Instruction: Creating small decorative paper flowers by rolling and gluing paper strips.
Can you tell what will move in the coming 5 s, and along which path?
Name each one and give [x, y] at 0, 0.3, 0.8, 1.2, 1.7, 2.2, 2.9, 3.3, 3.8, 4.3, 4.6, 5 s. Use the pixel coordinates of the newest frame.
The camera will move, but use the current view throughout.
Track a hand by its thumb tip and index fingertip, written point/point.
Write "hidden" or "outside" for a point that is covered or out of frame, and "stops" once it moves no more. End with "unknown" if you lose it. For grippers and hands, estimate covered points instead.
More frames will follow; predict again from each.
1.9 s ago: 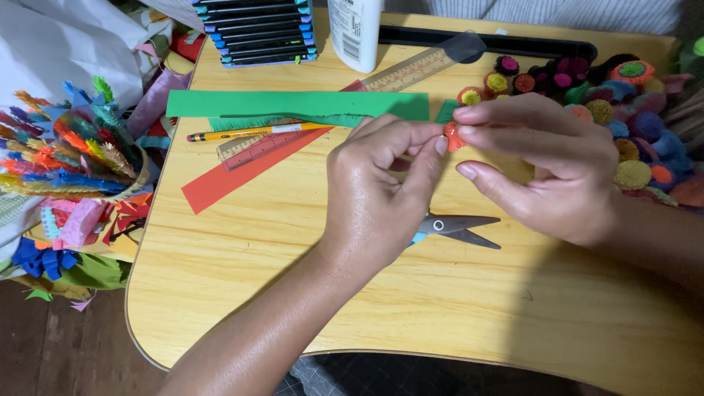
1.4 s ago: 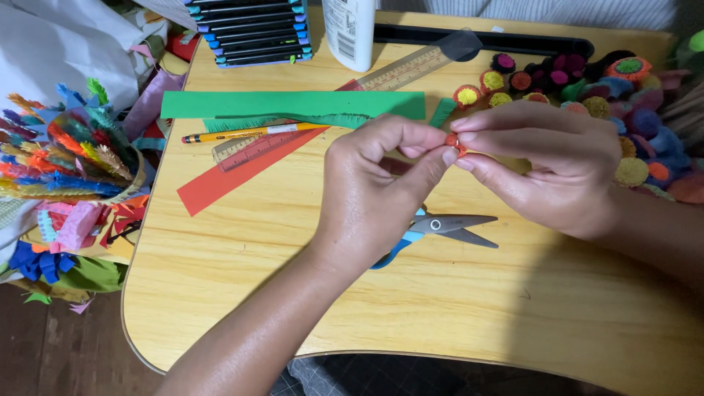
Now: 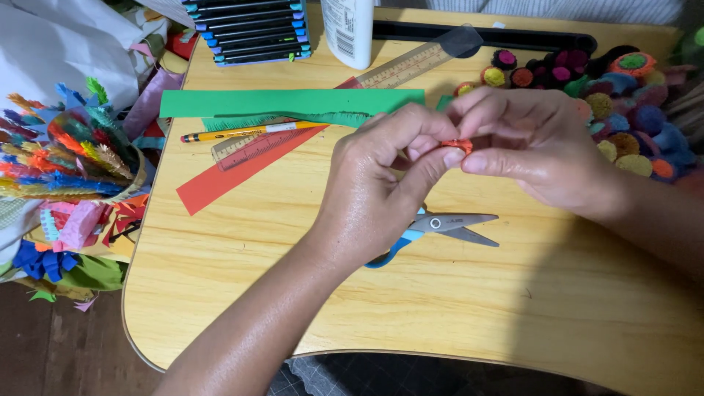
small orange-red rolled paper flower: [459, 145] [461, 143] [457, 138] [460, 135] [463, 133] [459, 138] [456, 139] [446, 132] [456, 136] [450, 146] [448, 150] [450, 136]
left hand: [462, 150]/[454, 147] [464, 150]/[450, 157] [455, 148]/[449, 130] [408, 110]/[412, 127] [415, 117]/[418, 131] [449, 140]/[437, 151] [448, 140]/[449, 136] [443, 133]/[432, 137] [455, 136]/[440, 133] [465, 155]/[431, 135] [465, 156]/[438, 141] [460, 165]/[446, 125]
right hand: [467, 167]/[466, 142] [470, 166]/[462, 123] [467, 157]/[475, 123] [462, 157]/[484, 126] [462, 157]/[485, 117] [455, 162]/[474, 132] [456, 159]/[464, 131] [456, 156]/[460, 129] [468, 144]/[462, 127] [459, 173]/[456, 142] [458, 162]/[453, 146] [470, 141]/[467, 123]

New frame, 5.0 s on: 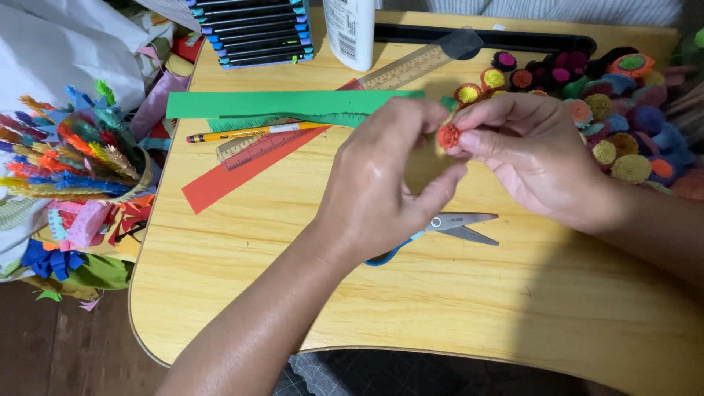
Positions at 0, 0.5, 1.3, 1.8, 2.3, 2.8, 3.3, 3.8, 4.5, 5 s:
small orange-red rolled paper flower: [448, 136] [449, 135] [444, 132] [438, 136] [436, 136] [432, 137] [438, 138] [435, 141] [438, 141] [433, 136]
left hand: [456, 164]/[443, 125] [442, 144]/[448, 127] [442, 140]/[436, 130] [432, 135]/[433, 126] [432, 140]/[431, 130] [427, 138]/[425, 126] [432, 141]/[426, 124] [428, 140]/[427, 129] [433, 139]/[425, 128] [433, 147]/[432, 132]
right hand: [468, 142]/[465, 124] [467, 140]/[461, 116] [451, 155]/[453, 130] [445, 148]/[445, 129] [439, 150]/[440, 127] [439, 146]/[437, 125] [436, 152]/[439, 125] [435, 151]/[437, 129] [435, 155]/[437, 128] [442, 140]/[441, 123]

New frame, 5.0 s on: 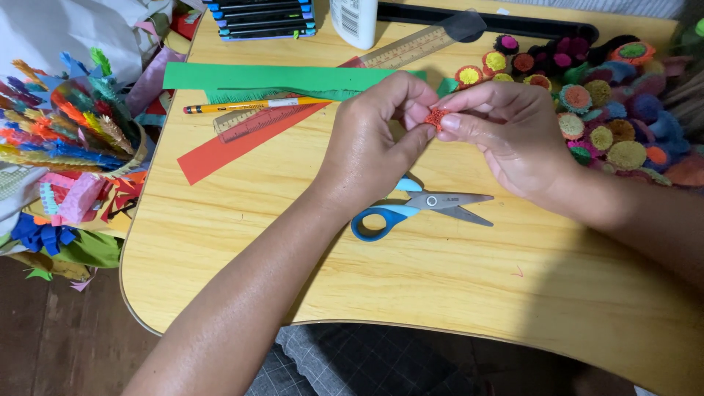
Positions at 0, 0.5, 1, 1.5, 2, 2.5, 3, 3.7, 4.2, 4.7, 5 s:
small orange-red rolled paper flower: [436, 117] [438, 117] [437, 115] [440, 114] [438, 118] [447, 121] [450, 124] [448, 135] [449, 140] [405, 73] [333, 23]
left hand: [435, 127]/[435, 111] [438, 125]/[437, 117] [425, 110]/[428, 108] [437, 122]/[426, 125] [439, 130]/[420, 130] [437, 121]/[441, 119] [448, 130]/[448, 118] [444, 133]/[444, 121] [447, 135]/[444, 127] [403, 75]/[400, 73] [331, 24]/[327, 28]
right hand: [445, 121]/[444, 105] [443, 126]/[445, 106] [440, 136]/[442, 102] [443, 129]/[443, 105] [450, 117]/[449, 106] [439, 136]/[464, 76] [443, 135]/[484, 68] [435, 143]/[447, 119] [437, 147]/[448, 122] [504, 71]/[537, 18] [499, 62]/[518, 32]

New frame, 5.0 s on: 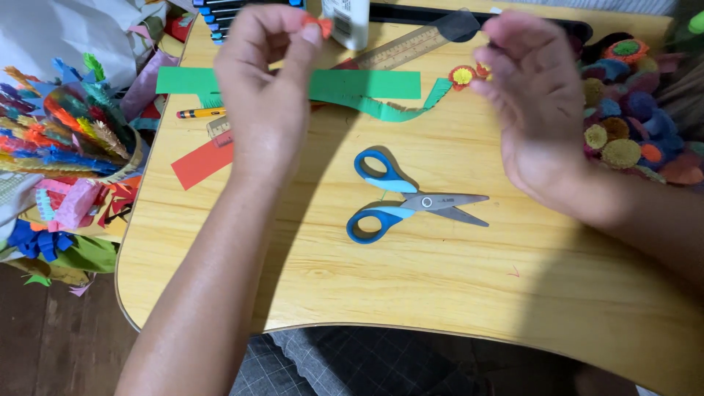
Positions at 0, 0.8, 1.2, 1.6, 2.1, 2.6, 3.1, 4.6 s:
small orange-red rolled paper flower: [319, 26] [450, 96] [438, 113] [424, 123] [421, 129] [421, 129] [421, 129] hidden
fringed green paper strip: [339, 100] [339, 100] [375, 130] [337, 85] [366, 93] [383, 101] [368, 107] [296, 99]
left hand: [318, 27]/[314, 31] [370, 91]/[378, 69] [393, 140]/[393, 129] [369, 98]/[370, 94] [373, 95]/[374, 85] [391, 105]/[379, 74] [394, 117]/[389, 83] [394, 111]/[401, 77]
right hand: [488, 62]/[506, 32] [455, 98]/[454, 74] [436, 119]/[435, 107] [425, 127]/[417, 114] [423, 121]/[417, 59] [408, 120]/[413, 54] [412, 113]/[419, 53] [409, 129]/[424, 54]

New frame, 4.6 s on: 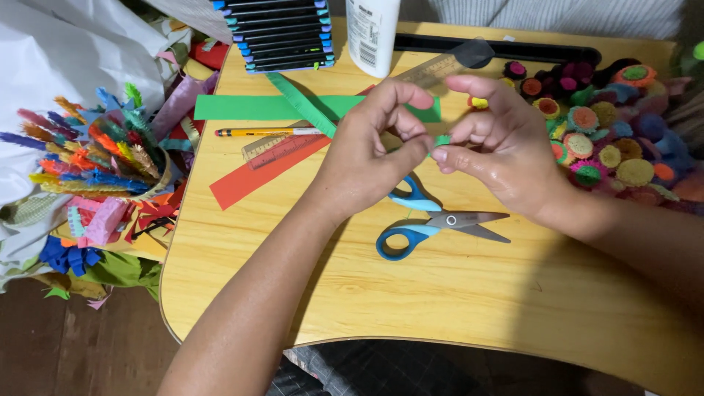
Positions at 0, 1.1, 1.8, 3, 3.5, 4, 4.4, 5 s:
fringed green paper strip: [333, 130] [335, 137] [329, 136] [431, 137] [432, 137] [427, 129] [441, 120] [447, 146]
left hand: [423, 140]/[430, 109] [435, 137]/[429, 114] [429, 129]/[426, 102] [433, 145]/[430, 103] [437, 150]/[435, 106] [431, 151]/[414, 110] [401, 135]/[403, 133] [450, 153]/[436, 154]
right hand: [434, 154]/[448, 86] [429, 159]/[441, 87] [436, 155]/[452, 82] [442, 146]/[461, 76] [442, 143]/[455, 77] [471, 109]/[499, 86] [477, 100]/[480, 85] [467, 122]/[475, 85]

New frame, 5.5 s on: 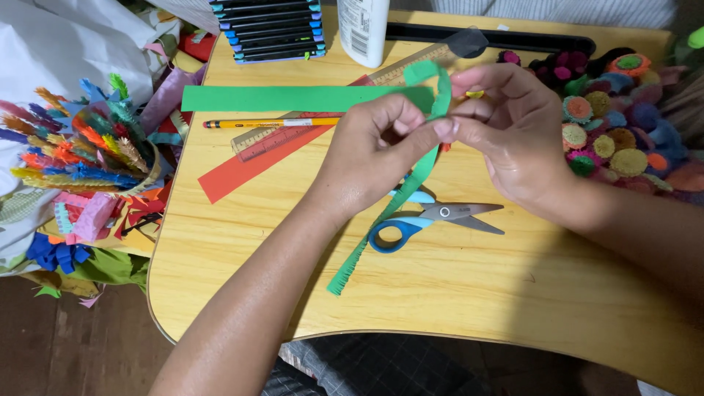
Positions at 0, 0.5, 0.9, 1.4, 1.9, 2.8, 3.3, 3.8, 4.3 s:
fringed green paper strip: [431, 145] [432, 138] [435, 135] [430, 128] [435, 121] [437, 113] [436, 104] [445, 98] [447, 90]
left hand: [448, 125]/[409, 145] [426, 116]/[421, 137] [434, 126]/[421, 137] [444, 138]/[408, 145] [435, 114]/[407, 146] [427, 128]/[419, 97] [431, 131]/[420, 92] [425, 120]/[417, 90] [427, 126]/[424, 95]
right hand: [444, 124]/[461, 87] [443, 125]/[452, 111] [443, 124]/[454, 103] [439, 132]/[448, 116] [438, 131]/[450, 108] [439, 130]/[453, 109] [438, 130]/[454, 106] [434, 138]/[441, 104] [439, 131]/[447, 85]

